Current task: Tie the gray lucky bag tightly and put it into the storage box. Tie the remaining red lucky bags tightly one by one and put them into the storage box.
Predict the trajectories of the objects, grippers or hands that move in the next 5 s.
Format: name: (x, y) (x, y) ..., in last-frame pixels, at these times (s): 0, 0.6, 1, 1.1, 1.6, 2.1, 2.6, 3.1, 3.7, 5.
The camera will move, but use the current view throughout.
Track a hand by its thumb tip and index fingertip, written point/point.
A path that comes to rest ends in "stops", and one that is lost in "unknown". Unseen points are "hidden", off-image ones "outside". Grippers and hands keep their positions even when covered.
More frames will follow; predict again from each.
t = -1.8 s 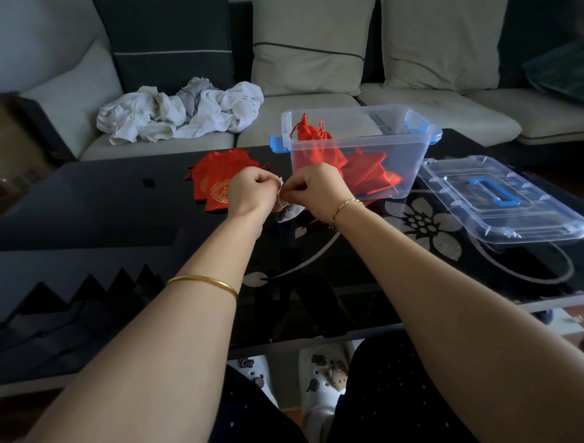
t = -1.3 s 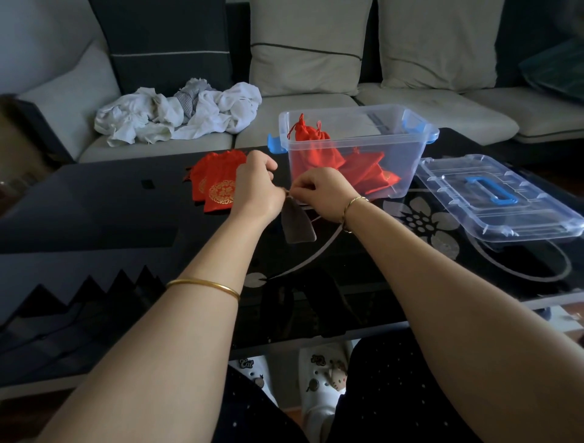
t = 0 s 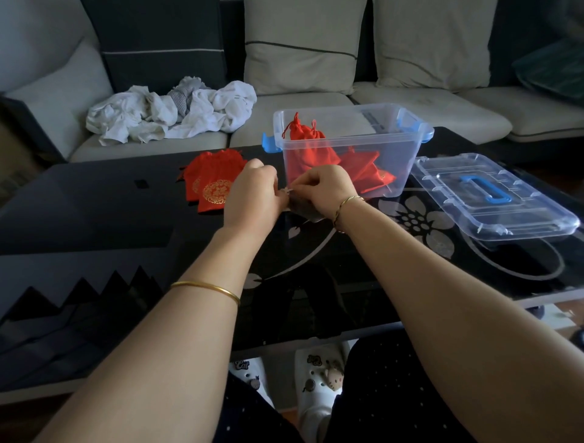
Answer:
gray drawstring lucky bag: (305, 208) (295, 191) (312, 165) (309, 131) (303, 144) (298, 141) stops
red lucky bag with gold print: (217, 183) (217, 183) (217, 183) (217, 183) (220, 178) (265, 221) (283, 256) (290, 237) (286, 235) (294, 206)
left hand: (280, 188)/(273, 191) (272, 178)/(277, 184) (274, 153)/(281, 160) (256, 152)/(262, 153) (235, 206)/(234, 199) (259, 232)/(268, 233) (260, 235)/(249, 238) (273, 203)/(276, 194) (253, 206)/(255, 204) (219, 145)/(234, 155)
right hand: (295, 186)/(289, 188) (292, 193)/(309, 183) (317, 163)/(318, 155) (314, 129)/(317, 118) (324, 125)/(326, 123) (277, 207)/(274, 211) (287, 258)/(293, 255) (333, 213)/(314, 202) (327, 183)/(324, 192) (372, 164)/(367, 168)

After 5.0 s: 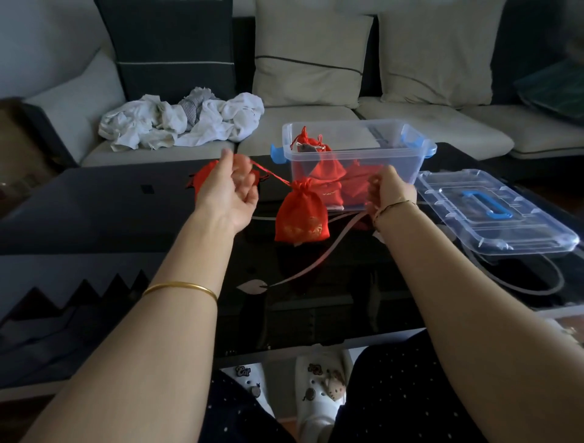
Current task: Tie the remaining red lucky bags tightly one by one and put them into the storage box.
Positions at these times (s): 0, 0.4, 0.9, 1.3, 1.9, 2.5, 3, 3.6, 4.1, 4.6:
red lucky bag with gold print: (302, 216) (299, 221) (308, 234) (302, 234) (302, 244) (298, 234) (300, 231) (295, 234) (291, 236) (288, 238)
left hand: (232, 156)/(246, 165) (314, 169)/(315, 162) (316, 161)/(324, 163) (305, 157)/(313, 156) (304, 167)/(314, 144) (295, 169)/(295, 155) (274, 148)/(289, 159) (271, 154)/(286, 165) (269, 152)/(285, 164) (265, 153)/(281, 164)
right hand: (377, 177)/(372, 181) (323, 142)/(317, 156) (317, 147)/(307, 168) (315, 150)/(325, 169) (305, 176)/(298, 183) (308, 161)/(304, 182) (326, 156)/(324, 166) (304, 178)/(300, 182) (303, 197)/(288, 193) (299, 187)/(294, 191)

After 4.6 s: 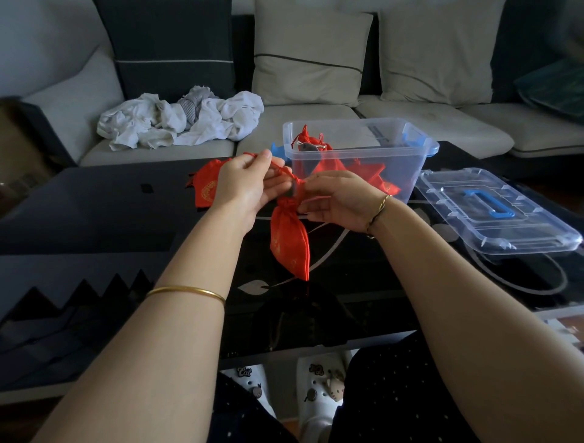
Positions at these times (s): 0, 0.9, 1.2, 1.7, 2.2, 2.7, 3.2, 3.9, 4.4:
red lucky bag with gold print: (290, 238) (293, 237) (301, 246) (296, 243) (297, 242) (294, 234) (305, 230) (303, 227) (326, 184)
left hand: (267, 152)/(282, 164) (281, 149)/(289, 167) (311, 178)/(308, 191) (288, 172)/(291, 177) (287, 172)/(292, 179) (274, 165)/(276, 159) (303, 182)/(300, 179) (282, 184)/(284, 199) (290, 142)/(295, 145)
right hand: (301, 187)/(296, 190) (337, 146)/(331, 160) (317, 139)/(305, 163) (319, 182)/(305, 182) (291, 190)/(289, 183) (294, 186)/(291, 190) (304, 186)/(307, 196) (318, 191)/(316, 197) (335, 169)/(334, 164)

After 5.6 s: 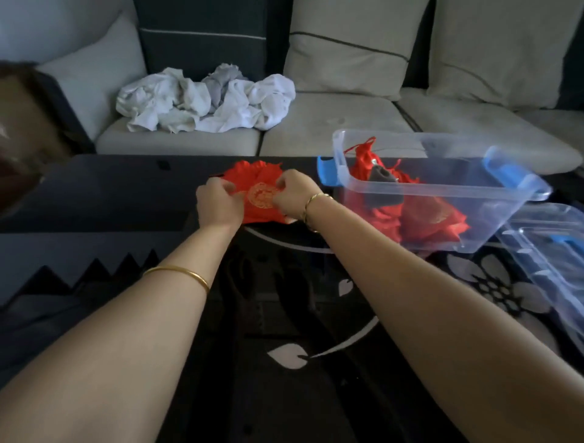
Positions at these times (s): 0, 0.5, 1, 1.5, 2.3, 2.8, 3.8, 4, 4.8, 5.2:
red lucky bag with gold print: (260, 194) (256, 204) (301, 269) (327, 292) (359, 294) (357, 291) (389, 312) (377, 308) (382, 308) (382, 324)
stack of red lucky bags: (235, 178) (244, 177) (266, 244) (275, 307) stops
left hand: (229, 193)/(236, 187) (253, 194)/(253, 193) (268, 246)/(269, 230) (313, 239)/(274, 226) (341, 257)/(335, 239) (299, 220)/(304, 235) (413, 223)/(419, 229) (407, 220)/(409, 227) (383, 228)/(395, 223) (386, 222)/(412, 197)
right hand: (272, 192)/(268, 194) (260, 195)/(265, 191) (323, 247)/(333, 234) (341, 279)/(340, 268) (390, 249)/(393, 247) (415, 243)/(406, 232) (417, 182)/(411, 166) (435, 178)/(412, 187) (382, 242)/(394, 274) (380, 227)/(362, 228)

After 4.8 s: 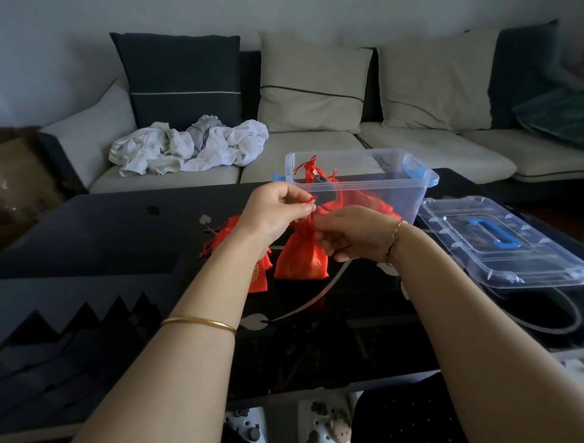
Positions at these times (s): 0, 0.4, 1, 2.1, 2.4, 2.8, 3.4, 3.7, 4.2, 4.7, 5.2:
red lucky bag with gold print: (302, 254) (306, 267) (303, 256) (307, 260) (305, 259) (307, 260) (313, 259) (311, 259) (329, 235) (365, 148) (361, 194)
left hand: (308, 208)/(312, 202) (308, 203)/(322, 183) (283, 201)/(287, 213) (302, 207)/(304, 211) (299, 211)/(303, 212) (303, 203)/(309, 197) (305, 208)/(304, 213) (304, 214)/(300, 225) (312, 194)/(316, 197) (319, 156)/(322, 160) (269, 157)/(275, 156)
right hand: (309, 218)/(317, 238) (308, 209)/(296, 212) (326, 197)/(325, 205) (314, 218)/(319, 215) (305, 221)/(305, 215) (310, 215)/(313, 224) (314, 219)/(315, 223) (328, 223)/(327, 230) (342, 233)/(347, 225) (384, 138)/(380, 138) (379, 169)/(374, 182)

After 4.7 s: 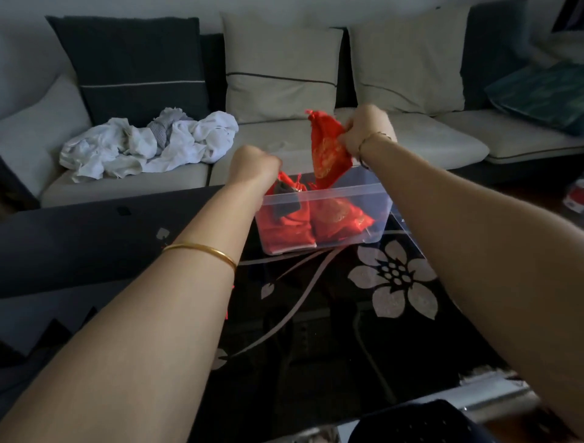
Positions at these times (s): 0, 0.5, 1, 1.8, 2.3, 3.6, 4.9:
red lucky bag with gold print: (328, 151) (324, 204) stops
red lucky bag with gold print: (208, 316) (208, 316) (186, 299) (225, 299) (243, 300) (236, 297) (239, 325)
left hand: (275, 165)/(278, 170) (218, 168)/(227, 166) (180, 282)/(169, 282) (206, 242)/(212, 259) (227, 255)/(231, 250) (197, 223)/(197, 233) (251, 237)/(252, 235)
right hand: (347, 139)/(344, 139) (344, 173)/(339, 189) (227, 284)/(227, 294) (266, 282)/(267, 277) (286, 257)/(283, 237) (337, 228)/(329, 238) (261, 253)/(256, 242)

